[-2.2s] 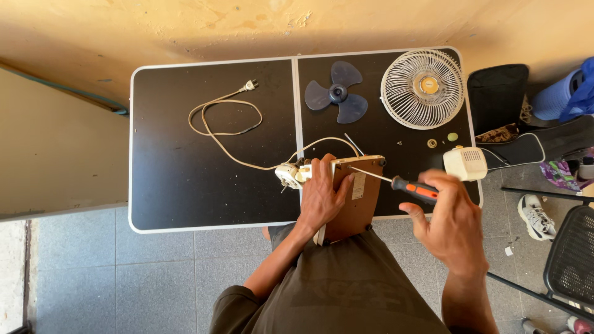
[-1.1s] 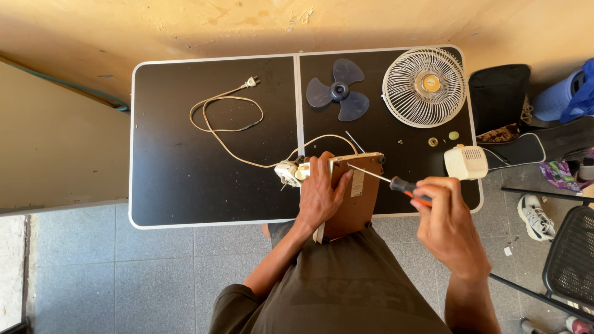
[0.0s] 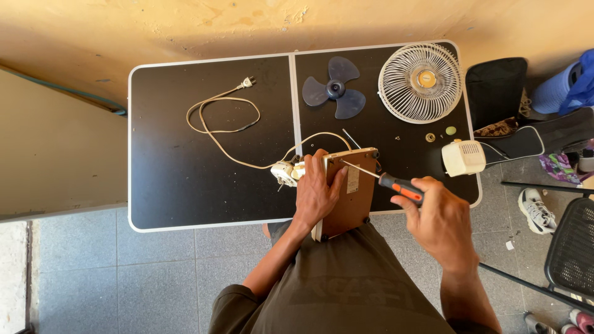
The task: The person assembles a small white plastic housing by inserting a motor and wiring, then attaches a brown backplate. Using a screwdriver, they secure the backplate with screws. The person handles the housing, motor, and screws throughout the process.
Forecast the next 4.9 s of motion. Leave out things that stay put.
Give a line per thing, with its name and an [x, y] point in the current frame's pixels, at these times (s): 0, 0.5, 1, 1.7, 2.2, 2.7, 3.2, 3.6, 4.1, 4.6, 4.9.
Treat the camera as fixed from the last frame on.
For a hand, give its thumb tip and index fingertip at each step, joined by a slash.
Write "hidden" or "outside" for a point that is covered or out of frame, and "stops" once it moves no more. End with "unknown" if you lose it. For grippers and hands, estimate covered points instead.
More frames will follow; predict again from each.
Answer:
white fan base with brown backplate: [343, 193] [343, 194] [343, 194] [340, 194] [340, 194] [340, 194] [341, 195] [340, 196] [339, 195] [326, 190] [278, 187]
black and orange screwdriver: [387, 180] [389, 179] [389, 182] [382, 181] [383, 183] [384, 182] [381, 183] [382, 184] [379, 188] [401, 148] [386, 161]
left hand: [345, 169]/[326, 152] [341, 165]/[325, 152] [339, 167]/[323, 155] [322, 170]/[316, 158] [330, 170]/[313, 158] [331, 170]/[314, 159] [335, 170]/[316, 159] [335, 171]/[317, 159] [334, 170]/[315, 157] [298, 159]/[294, 154] [258, 160]/[242, 141]
right hand: [393, 199]/[417, 183] [402, 190]/[419, 180] [398, 197]/[414, 184] [387, 204]/[410, 180] [388, 201]/[411, 180] [392, 195]/[410, 179] [390, 197]/[404, 180] [384, 194]/[397, 181] [373, 203]/[394, 185] [402, 153]/[403, 153] [384, 165]/[392, 163]

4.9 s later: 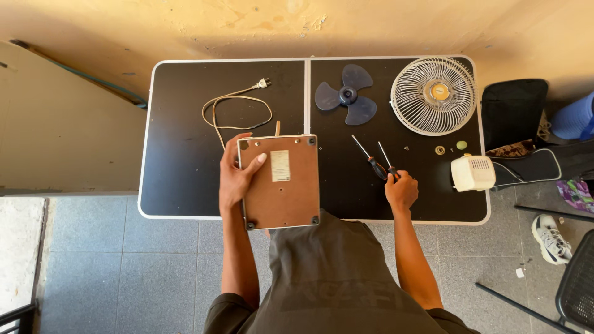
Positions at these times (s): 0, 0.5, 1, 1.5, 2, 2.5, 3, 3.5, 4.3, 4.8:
white fan base with brown backplate: [279, 182] [273, 186] [261, 178] [256, 182] [284, 172] [302, 153] [294, 140] [292, 143] [288, 141] [282, 126]
left hand: [262, 153]/[249, 134] [257, 164]/[241, 136] [244, 164]/[243, 139] [235, 168]/[238, 146] [258, 143]/[262, 130] [264, 122]/[274, 120] [273, 127]/[260, 109] [272, 134]/[247, 116] [266, 133]/[264, 130] [259, 117]/[258, 119]
right hand: [389, 172]/[397, 172] [342, 168]/[337, 153] [277, 194]/[286, 170] [264, 201]/[277, 178] [309, 184]/[316, 163] [380, 176]/[386, 171] [380, 182]/[385, 179] [371, 175]/[379, 163] [405, 157]/[414, 147] [407, 150]/[407, 145]

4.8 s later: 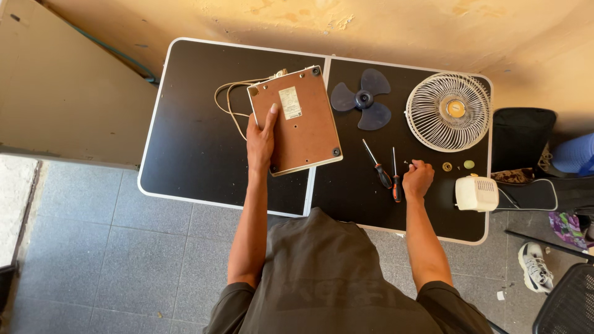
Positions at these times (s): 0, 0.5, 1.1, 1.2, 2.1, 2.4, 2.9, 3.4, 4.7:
white fan base with brown backplate: [295, 121] [311, 121] [331, 124] [334, 125] [338, 128] stops
small metal screw: [408, 163] [409, 167] [369, 137] [358, 134] [344, 132] stops
left hand: [274, 109]/[271, 110] [309, 132]/[290, 113] [326, 127]/[309, 122] [332, 128]/[313, 123] [338, 134]/[318, 125] [337, 134]/[316, 123] [336, 135]/[316, 125] stops
right hand: [411, 161]/[412, 157] [413, 162]/[416, 163] [373, 141]/[374, 135] [360, 138]/[361, 132] [344, 135]/[349, 130] [346, 137]/[350, 132] [342, 137]/[355, 137] [345, 137]/[343, 132] [345, 135]/[347, 130]

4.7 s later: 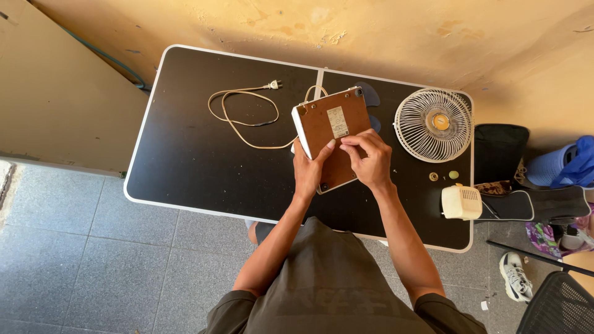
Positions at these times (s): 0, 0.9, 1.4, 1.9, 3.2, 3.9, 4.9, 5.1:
white fan base with brown backplate: [334, 138] [329, 134] [327, 129] [325, 125] [332, 133] [334, 135] [331, 134] [327, 131]
black and orange screwdriver: [409, 194] [409, 194] [409, 194] [409, 194] [408, 148] [402, 150] [374, 138] [369, 132]
small metal screw: [340, 142] [333, 134] [335, 132] [329, 127] [337, 137] [340, 139] [336, 138] [332, 135]
left hand: [332, 142]/[314, 137] [321, 136]/[309, 136] [318, 133]/[306, 132] [317, 127]/[301, 125] [333, 137]/[308, 133] [336, 140]/[310, 135] [332, 139]/[308, 135] [329, 136]/[305, 133]
right hand: [343, 144]/[346, 139] [338, 139]/[337, 132] [335, 134]/[348, 120] [376, 148]/[393, 139] [400, 150]/[410, 148] [399, 150]/[409, 148] [377, 147]/[384, 127] [374, 145]/[385, 127]

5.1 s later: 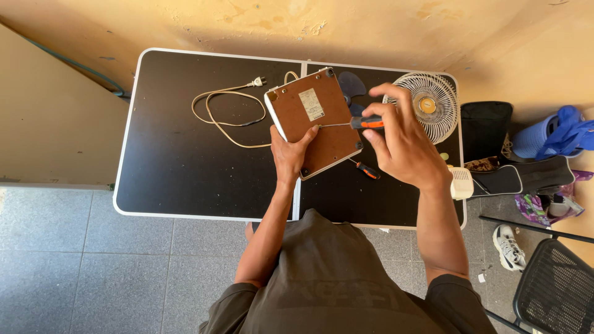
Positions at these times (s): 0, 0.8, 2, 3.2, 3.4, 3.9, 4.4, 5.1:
white fan base with brown backplate: [314, 122] [300, 117] [307, 120] [281, 107] [272, 103] [277, 100] [283, 106] [293, 113]
black and orange screwdriver: [356, 122] [319, 109] [305, 104] [315, 117] [346, 119] [380, 177] stops
small metal screw: [319, 126] [304, 120] [312, 123] [285, 108] [273, 105] [279, 103] [286, 108] [295, 114]
left hand: [316, 127]/[291, 126] [297, 119]/[279, 111] [307, 124]/[286, 120] [277, 110]/[270, 110] [269, 109]/[268, 107] [279, 107]/[271, 103] [284, 113]/[271, 105] [296, 118]/[281, 111]
right hand: [362, 133]/[372, 114] [324, 126]/[343, 105] [316, 115]/[326, 100] [318, 126]/[340, 127] [353, 127]/[357, 124] [381, 182]/[388, 180] [385, 177]/[390, 179] [388, 158]/[390, 150]

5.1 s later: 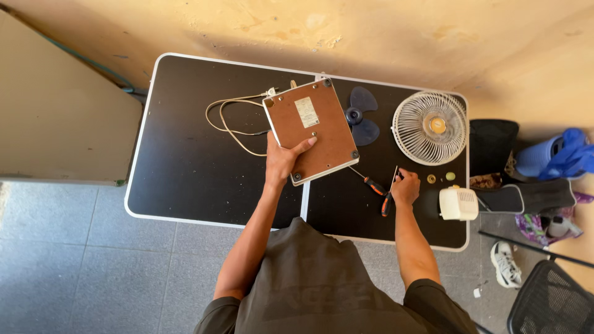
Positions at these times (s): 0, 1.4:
small metal screw: [399, 173] [332, 157]
right hand: [397, 173]/[399, 165] [329, 156]/[332, 158]

